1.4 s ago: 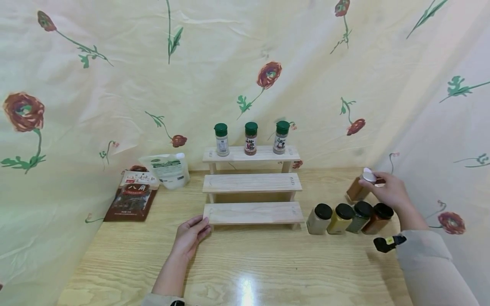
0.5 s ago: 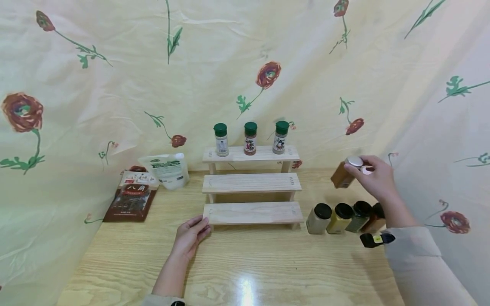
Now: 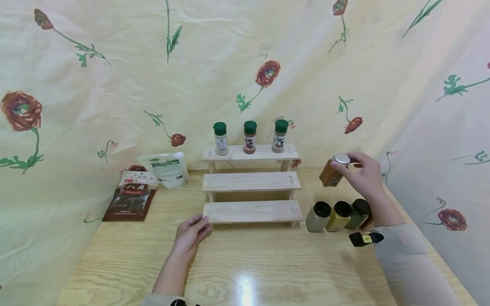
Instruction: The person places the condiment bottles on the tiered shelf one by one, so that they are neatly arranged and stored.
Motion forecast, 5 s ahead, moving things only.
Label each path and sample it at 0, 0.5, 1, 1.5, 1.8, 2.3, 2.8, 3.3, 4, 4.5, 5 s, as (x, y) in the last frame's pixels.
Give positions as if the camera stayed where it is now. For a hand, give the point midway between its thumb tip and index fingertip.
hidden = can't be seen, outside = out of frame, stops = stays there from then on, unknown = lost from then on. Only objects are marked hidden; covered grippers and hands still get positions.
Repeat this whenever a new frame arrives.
silver-lidded jar of brown spice: (334, 172) (323, 170) (304, 169) (287, 170) (278, 170) (262, 171) (250, 170) (234, 169) (224, 170) stops
right hand: (345, 160) (333, 158) (314, 157) (296, 158) (286, 159) (269, 158) (254, 157) (238, 156) (228, 157) (232, 162) (244, 169)

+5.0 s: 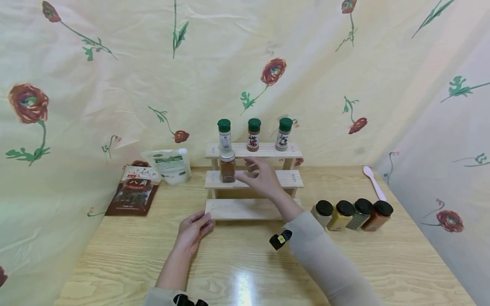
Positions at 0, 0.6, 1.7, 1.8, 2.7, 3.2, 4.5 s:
black-lidded jar of gray spice: (321, 215) (321, 215) (321, 215) (321, 215) (321, 215) (320, 215) (318, 189)
right hand: (247, 167) (275, 176) (320, 184) (322, 186) (328, 208) (327, 212) (327, 183)

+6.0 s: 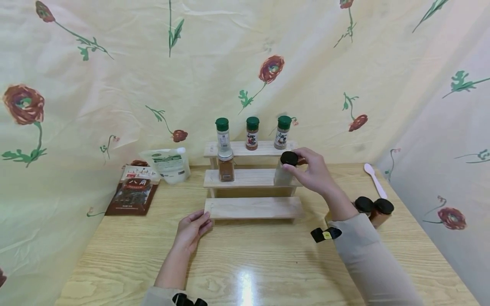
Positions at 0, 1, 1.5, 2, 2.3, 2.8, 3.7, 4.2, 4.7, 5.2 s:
black-lidded jar of gray spice: (286, 169) (262, 166) (255, 165) stops
right hand: (293, 162) (267, 157) (260, 155) (263, 158) (275, 161) (296, 174) (334, 188) (346, 200) (348, 209) (349, 210)

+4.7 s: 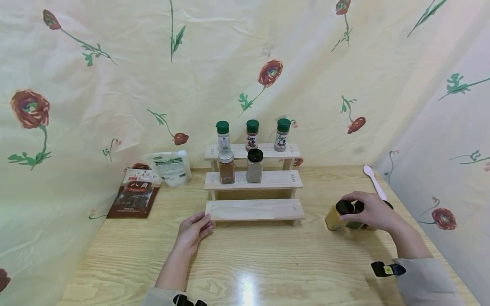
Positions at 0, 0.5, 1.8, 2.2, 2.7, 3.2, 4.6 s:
black-lidded jar of yellow spice: (338, 215) (338, 215) (333, 183) (324, 176) (308, 170) (295, 169) (286, 167)
right hand: (348, 210) (349, 211) (343, 175) (334, 167) (318, 161) (303, 160) (310, 167)

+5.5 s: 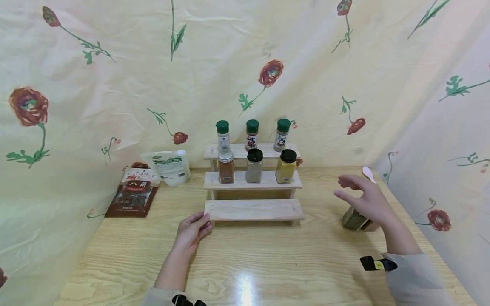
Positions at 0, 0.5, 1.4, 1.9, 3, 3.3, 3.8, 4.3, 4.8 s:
black-lidded jar of green herbs: (354, 218) (354, 218) (355, 215) (355, 215) (323, 201) (314, 201) (291, 200) (267, 198) (251, 199)
right hand: (344, 185) (367, 198) (365, 207) (365, 208) (332, 195) (322, 195) (299, 194) (273, 193) (256, 194)

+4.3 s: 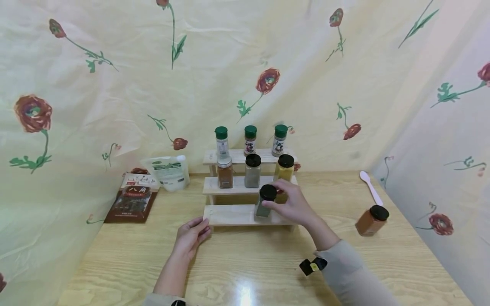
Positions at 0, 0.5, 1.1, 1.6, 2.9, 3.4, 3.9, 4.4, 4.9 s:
black-lidded jar of green herbs: (265, 201) (250, 202) (240, 202) stops
black-lidded jar of red spice: (372, 221) (372, 221) (372, 221) (372, 221) (372, 221) (372, 221) (369, 221) (366, 220) (358, 214)
right hand: (271, 197) (255, 198) (244, 198) (259, 201) (349, 198) (376, 202) (384, 213) (377, 212) (368, 208)

